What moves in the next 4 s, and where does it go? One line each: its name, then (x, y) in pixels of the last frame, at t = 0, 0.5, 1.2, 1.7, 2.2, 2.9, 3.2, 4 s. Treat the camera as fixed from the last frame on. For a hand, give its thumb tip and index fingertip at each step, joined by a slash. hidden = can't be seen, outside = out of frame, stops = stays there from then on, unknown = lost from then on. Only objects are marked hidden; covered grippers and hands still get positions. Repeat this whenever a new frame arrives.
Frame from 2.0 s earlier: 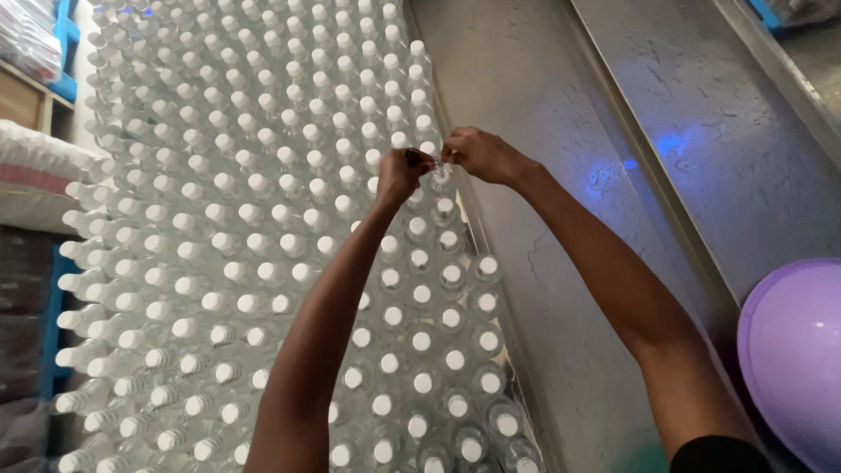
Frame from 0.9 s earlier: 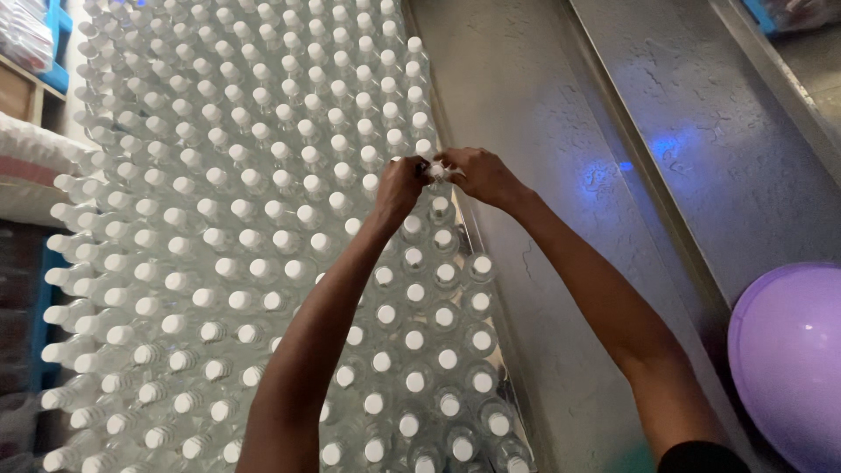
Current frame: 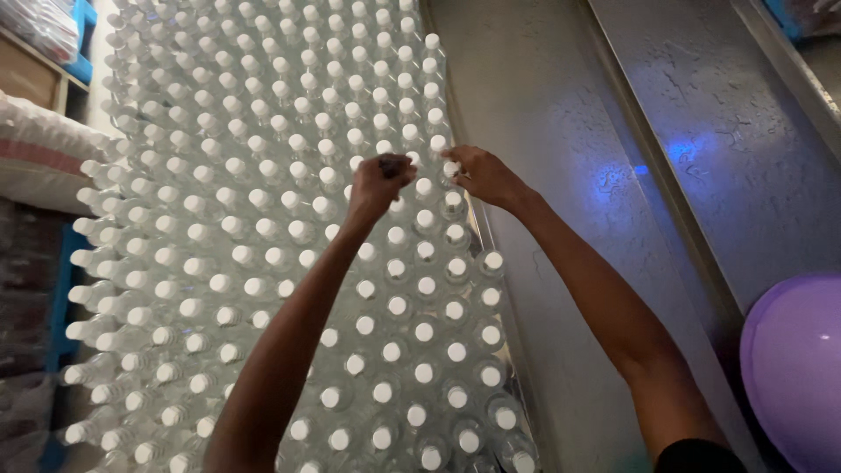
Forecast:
bundle of printed plastic cap seals: (392, 166) (280, 290) (233, 403) (238, 466) outside outside outside outside
left hand: (418, 174)/(412, 163) (317, 289)/(316, 274) (244, 394)/(256, 358) (252, 465)/(270, 402) outside/(269, 461) outside/(271, 462) outside outside
right hand: (452, 182)/(444, 158) (448, 182)/(440, 157) (432, 183)/(419, 155) (252, 451)/(256, 445) outside outside outside outside

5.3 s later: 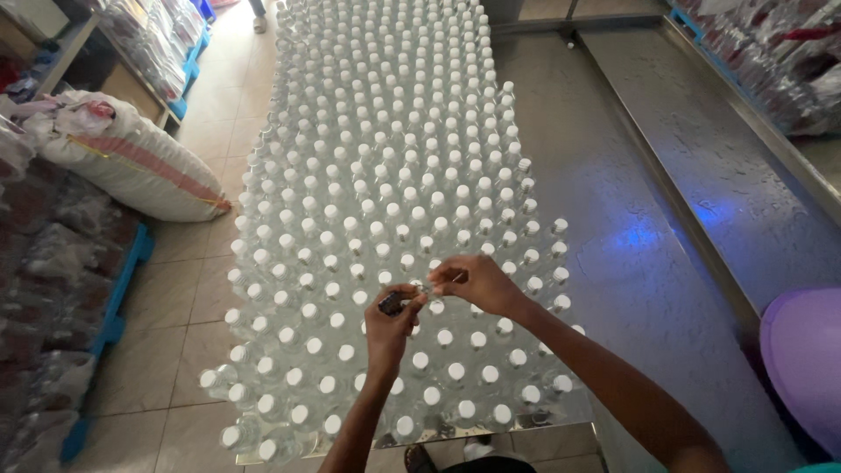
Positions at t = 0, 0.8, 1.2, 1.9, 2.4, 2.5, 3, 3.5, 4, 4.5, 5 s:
bundle of printed plastic cap seals: (392, 304) (401, 300) (428, 287) (483, 227) (488, 180) (488, 178) (487, 177) (491, 185) (493, 191) (473, 177) (439, 251)
clear plastic cap seal: (427, 290) (435, 288) (451, 283) (514, 229) (511, 180) (508, 180) (502, 182) (505, 191) (505, 193) (508, 190) hidden
left hand: (425, 296)/(413, 292) (438, 297)/(425, 288) (463, 289)/(449, 277) (510, 232)/(504, 228) (508, 182)/(505, 178) (505, 182)/(505, 177) (502, 182)/(502, 179) (504, 193)/(503, 187) (501, 202)/(502, 186) (493, 170)/(487, 176) (428, 229)/(447, 224)
right hand: (433, 293)/(431, 278) (439, 292)/(432, 283) (455, 286)/(457, 280) (521, 230)/(520, 224) (516, 180)/(516, 177) (513, 179)/(514, 178) (507, 182)/(509, 180) (509, 192)/(510, 191) (511, 200)/(506, 182) (507, 187)/(503, 173) (445, 251)/(447, 242)

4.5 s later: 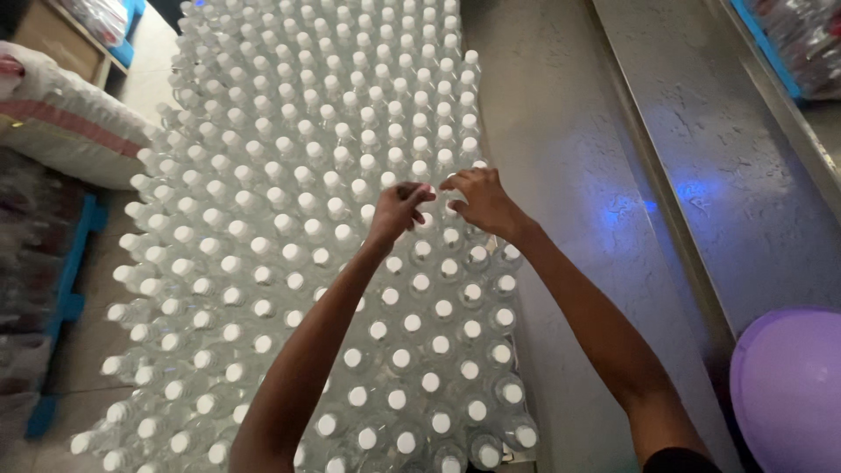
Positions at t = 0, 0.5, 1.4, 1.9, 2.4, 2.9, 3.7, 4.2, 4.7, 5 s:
bundle of printed plastic cap seals: (409, 192) (347, 304) (272, 379) (292, 369) (324, 332) (363, 274) (399, 206) (405, 211) (407, 216) (365, 230)
clear plastic cap seal: hidden hidden (305, 362) (321, 366) (358, 326) (394, 276) (421, 208) (422, 216) stops
left hand: (431, 186)/(428, 188) (330, 280)/(361, 267) (279, 365)/(311, 359) (320, 369)/(324, 355) (351, 335)/(359, 323) (390, 282)/(394, 274) (420, 212)/(418, 207) (419, 223)/(417, 218) (415, 226)/(410, 224) (383, 235)/(383, 225)
right hand: (449, 206)/(444, 189) (349, 312)/(355, 295) (302, 367)/(309, 353) (323, 389)/(314, 366) (360, 338)/(361, 321) (397, 282)/(397, 272) (427, 204)/(429, 203) (425, 212)/(431, 211) (431, 224)/(428, 218) (429, 229)/(412, 216)

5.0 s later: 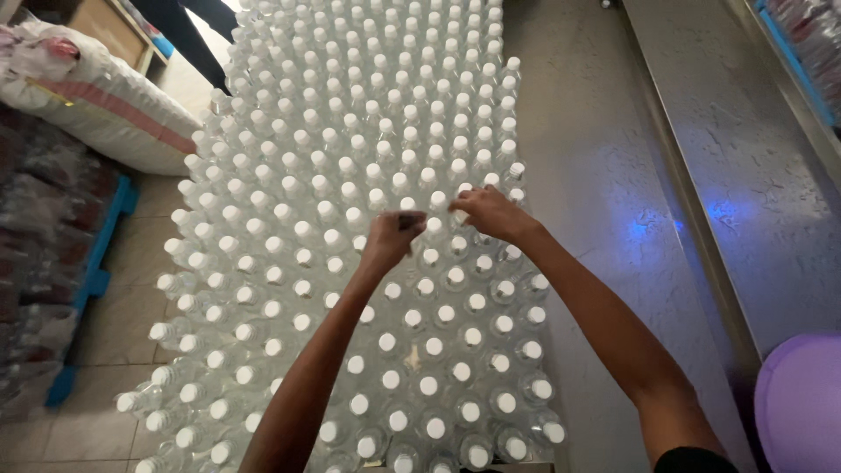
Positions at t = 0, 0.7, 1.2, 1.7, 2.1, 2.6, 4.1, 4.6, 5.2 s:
bundle of printed plastic cap seals: (409, 221) (298, 354) (315, 386) (322, 411) (319, 403) (344, 385) (402, 227) (400, 209) (407, 207)
clear plastic cap seal: hidden hidden hidden hidden (354, 384) (373, 381) (431, 226) (430, 215) (430, 217)
left hand: (426, 227)/(425, 218) (306, 340)/(322, 316) (319, 373)/(338, 340) (323, 392)/(352, 366) (327, 386)/(359, 381) (368, 386)/(381, 380) (426, 223)/(430, 223) (429, 216)/(427, 205) (423, 219)/(426, 207)
right hand: (466, 226)/(450, 211) (470, 228)/(447, 212) (328, 387)/(321, 367) (335, 398)/(332, 384) (353, 389)/(354, 381) (365, 393)/(369, 377) (435, 224)/(438, 220) (432, 214)/(436, 212) (431, 215)/(438, 212)

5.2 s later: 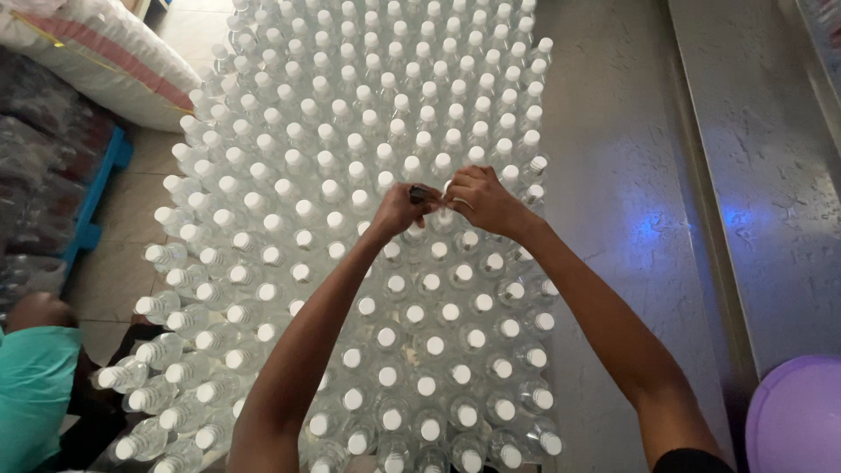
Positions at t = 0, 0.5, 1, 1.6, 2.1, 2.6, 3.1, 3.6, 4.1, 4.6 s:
bundle of printed plastic cap seals: (419, 194) (427, 200) (425, 201) (355, 261) (298, 347) (277, 379) (418, 220) (431, 205) (437, 205) (404, 200)
left hand: (435, 209)/(439, 196) (434, 217)/(440, 207) (430, 218)/(435, 210) (379, 267)/(383, 245) (324, 343)/(324, 322) (305, 370)/(311, 352) (439, 218)/(432, 221) (441, 207)/(437, 209) (443, 208)/(437, 212) (423, 201)/(419, 213)
right hand: (445, 206)/(452, 203) (447, 221)/(448, 215) (448, 228)/(443, 206) (449, 228)/(441, 212) (452, 231)/(439, 216) (453, 229)/(438, 213) (457, 231)/(438, 202) (451, 220)/(450, 213) (454, 224)/(449, 211) (446, 227)/(443, 209)

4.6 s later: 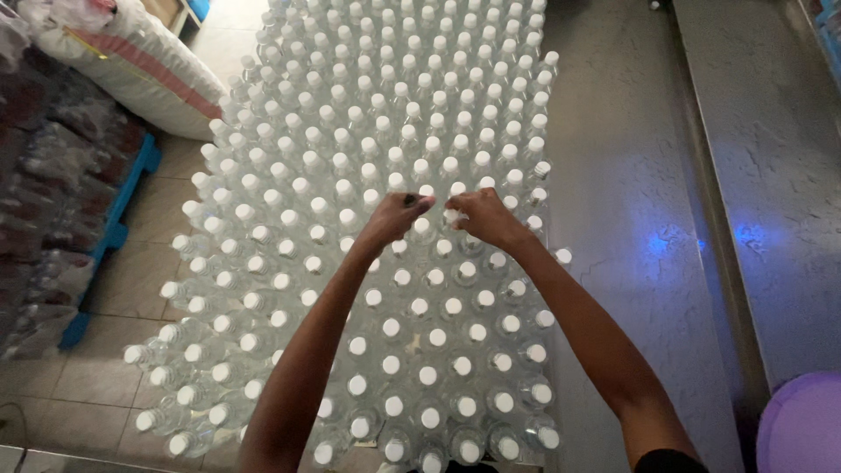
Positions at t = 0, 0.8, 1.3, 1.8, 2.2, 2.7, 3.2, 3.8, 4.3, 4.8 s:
bundle of printed plastic cap seals: (413, 200) (316, 353) (235, 422) (242, 422) (235, 411) (214, 419) (225, 402) (266, 365) (322, 268) (377, 190)
clear plastic cap seal: hidden hidden hidden hidden (267, 405) (249, 419) (265, 404) (294, 377) (357, 275) (398, 195)
left hand: (430, 200)/(426, 212) (319, 341)/(343, 303) (237, 422)/(294, 386) (250, 405)/(294, 389) (248, 401)/(279, 403) (239, 417)/(244, 423) (247, 401)/(268, 400) (292, 376)/(305, 367) (346, 283)/(353, 270) (392, 200)/(395, 192)
right hand: (452, 227)/(450, 210) (356, 343)/(353, 318) (275, 413)/(282, 396) (281, 405)/(284, 399) (278, 404)/(283, 391) (245, 433)/(251, 406) (264, 411)/(278, 390) (280, 386)/(292, 381) (363, 295)/(371, 290) (403, 203)/(406, 198)

